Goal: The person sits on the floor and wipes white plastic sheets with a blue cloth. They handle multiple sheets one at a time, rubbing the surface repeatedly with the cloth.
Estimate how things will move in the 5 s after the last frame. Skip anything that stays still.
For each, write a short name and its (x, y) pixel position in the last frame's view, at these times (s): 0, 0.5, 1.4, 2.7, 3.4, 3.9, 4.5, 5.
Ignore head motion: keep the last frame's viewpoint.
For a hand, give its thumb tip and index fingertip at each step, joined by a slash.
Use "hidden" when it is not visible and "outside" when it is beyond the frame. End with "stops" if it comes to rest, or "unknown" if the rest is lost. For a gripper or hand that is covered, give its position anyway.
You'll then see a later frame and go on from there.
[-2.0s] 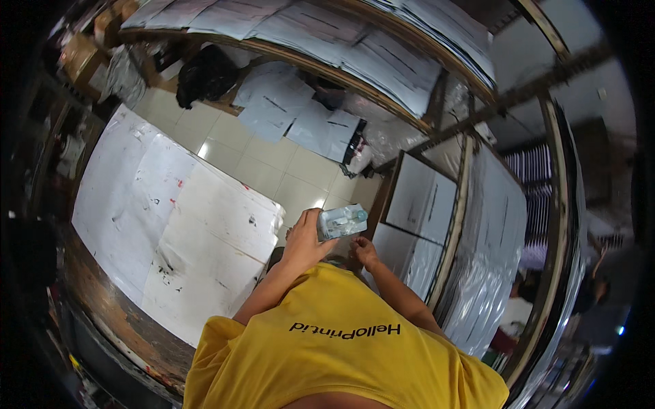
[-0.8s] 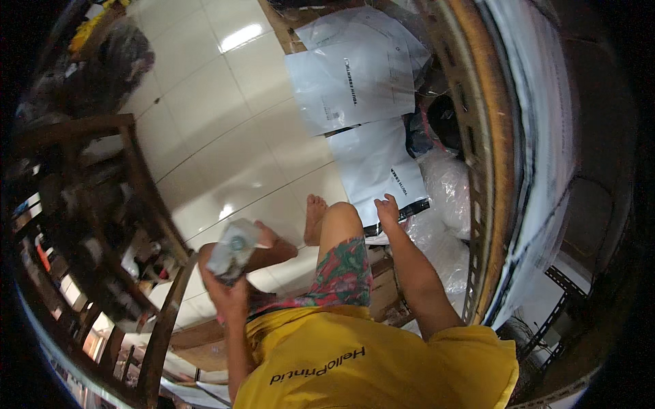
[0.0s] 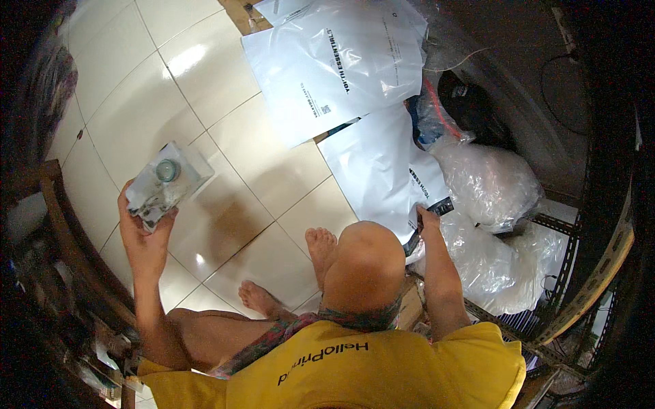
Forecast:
translucent plastic solvent bottle: (168, 185) (126, 221) (117, 324) (201, 281) (199, 256) (185, 266) (177, 290) (168, 294)
white plastic mailer with black strip: (387, 176) (396, 174) (176, 158) (218, 220) stops
blue cloth: hidden (341, 131) hidden (331, 170) (236, 205) (230, 206) (231, 209) (227, 215)
left hand: (168, 211)/(139, 179) (123, 242)/(98, 226) (118, 350)/(98, 361) (209, 301)/(179, 281) (219, 268)/(183, 244) (209, 272)/(171, 246) (212, 272)/(185, 246) (208, 271)/(187, 245)
right hand: (416, 207)/(426, 208) (458, 190)/(464, 193) (277, 49)/(261, 41) (335, 166)/(333, 160) (240, 232)/(229, 206) (237, 226)/(222, 212) (232, 224)/(223, 211) (227, 223)/(214, 214)

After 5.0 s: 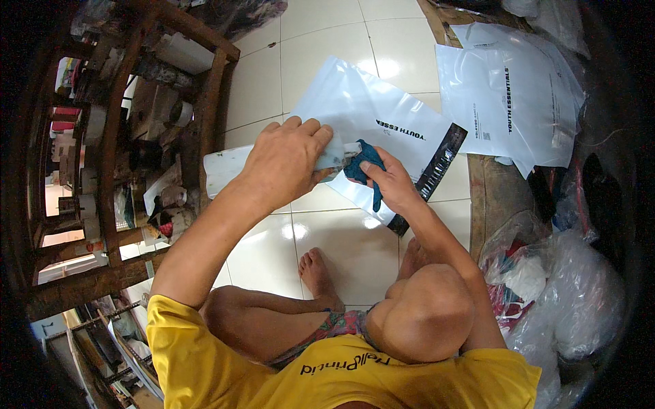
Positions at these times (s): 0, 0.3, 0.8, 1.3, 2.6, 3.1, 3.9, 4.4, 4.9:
translucent plastic solvent bottle: (268, 167) (268, 166) (266, 168) (264, 176) (248, 198) stops
blue cloth: (364, 166) (363, 167) (359, 167) (357, 170) (346, 175) (397, 175) (425, 162) (417, 179) (433, 157)
left hand: (322, 171)/(325, 134) (317, 173)/(322, 136) (313, 173)/(315, 138) (309, 179)/(309, 144) (351, 199)/(325, 167) (360, 206)/(331, 167) (357, 210)/(328, 170) stops
right hand: (362, 164)/(355, 153) (362, 164)/(352, 155) (358, 163)/(349, 151) (354, 164)/(346, 154) (352, 187)/(347, 177) (402, 186)/(398, 178) (426, 175)/(423, 166) (422, 190)/(418, 183) (437, 168)/(433, 160)

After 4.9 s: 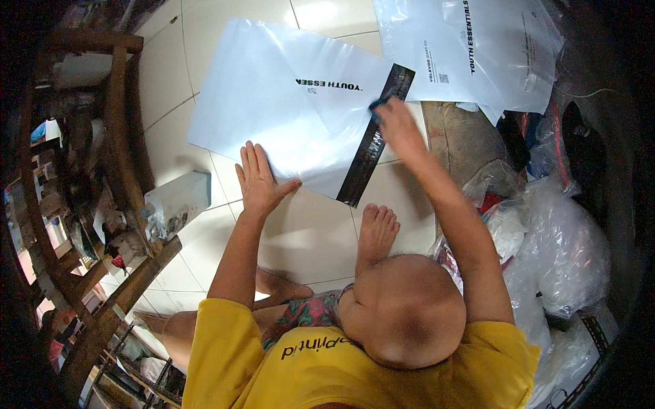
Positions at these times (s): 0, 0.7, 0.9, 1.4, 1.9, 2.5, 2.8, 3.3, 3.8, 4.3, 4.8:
blue cloth: (378, 107) (336, 105) (349, 80) (330, 70) (300, 82) (309, 80) (356, 87) (342, 81) (285, 69) (354, 71) (330, 73)
right hand: (384, 120)/(377, 111) (346, 108)/(340, 99) (350, 97)/(345, 86) (333, 77)/(332, 73) (301, 93)/(298, 80) (315, 94)/(308, 80) (356, 94)/(356, 81) (342, 94)/(340, 78) (293, 80)/(289, 70) (355, 81)/(357, 73) (332, 79)/(333, 70)

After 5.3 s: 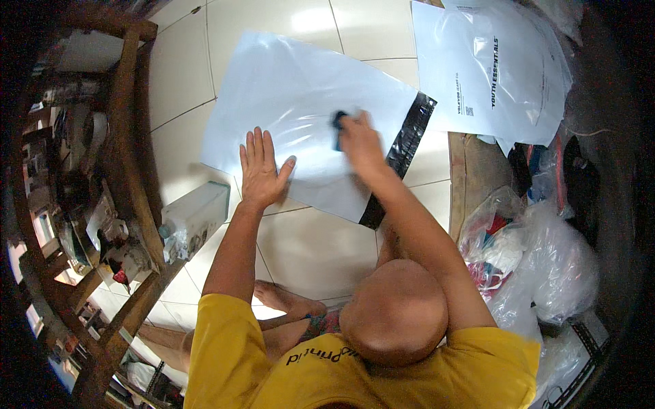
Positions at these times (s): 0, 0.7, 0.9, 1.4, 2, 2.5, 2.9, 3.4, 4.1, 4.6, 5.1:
white plastic mailer with black strip: (312, 125) (312, 125) (312, 125) (312, 125) (314, 127) (324, 116) (408, 56) (326, 120) (322, 136) stops
blue cloth: (340, 125) (405, 146) (290, 157) (314, 160) (413, 194) (442, 216) (450, 223) (444, 219) (381, 206) (326, 218) (376, 154)
left hand: (292, 161)/(264, 132) (291, 162)/(263, 134) (282, 158)/(261, 132) (280, 158)/(260, 132) (326, 228)/(338, 200) (357, 181)/(356, 177) (258, 15)/(289, 6) (221, 124)/(226, 123) (342, 225)/(319, 191) (338, 232)/(306, 199) unknown
right hand: (343, 132)/(342, 125) (399, 144)/(401, 135) (295, 169)/(297, 164) (318, 172)/(318, 162) (412, 192)/(412, 190) (453, 212)/(449, 197) (460, 221)/(458, 195) (463, 211)/(453, 194) (380, 208)/(379, 183) (331, 227)/(330, 219) (377, 166)/(375, 154)

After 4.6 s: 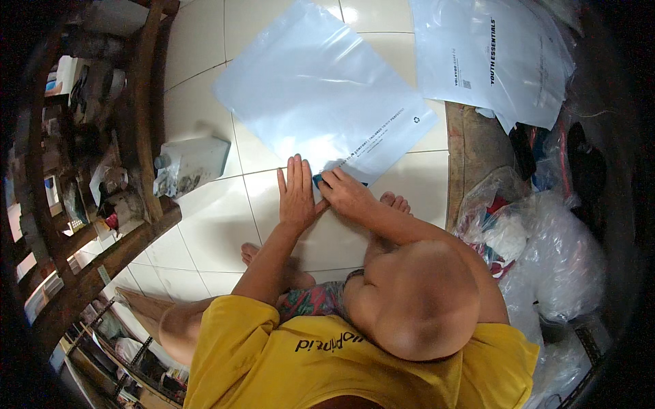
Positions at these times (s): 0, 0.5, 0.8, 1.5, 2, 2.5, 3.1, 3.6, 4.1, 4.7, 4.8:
blue cloth: (321, 182) (373, 119) (362, 136) (414, 109) (417, 107) (409, 105) (391, 137) (386, 139) (412, 121) (329, 179) (363, 144)
right hand: (326, 192)/(325, 184) (375, 131)/(373, 118) (360, 149)/(364, 145) (412, 119)/(412, 110) (415, 114)/(416, 111) (410, 112)/(409, 107) (400, 148)/(396, 140) (389, 154)/(388, 145) (411, 125)/(417, 120) (333, 191)/(333, 181) (364, 149)/(364, 146)

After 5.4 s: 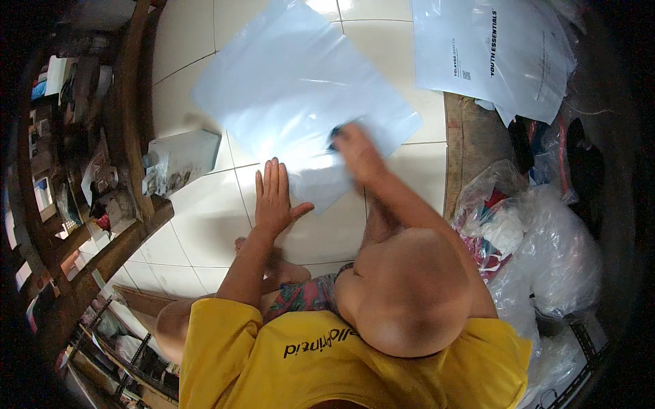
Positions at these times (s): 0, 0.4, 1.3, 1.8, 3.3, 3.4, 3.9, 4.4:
blue cloth: (337, 138) (333, 140) (355, 145) (344, 159) (296, 179) (290, 184) (402, 83) (394, 110)
right hand: (341, 145)/(342, 141) (334, 142)/(335, 138) (366, 139)/(359, 130) (350, 151)/(343, 137) (305, 187)/(298, 177) (301, 193)/(296, 185) (410, 99)/(401, 84) (402, 127)/(397, 111)

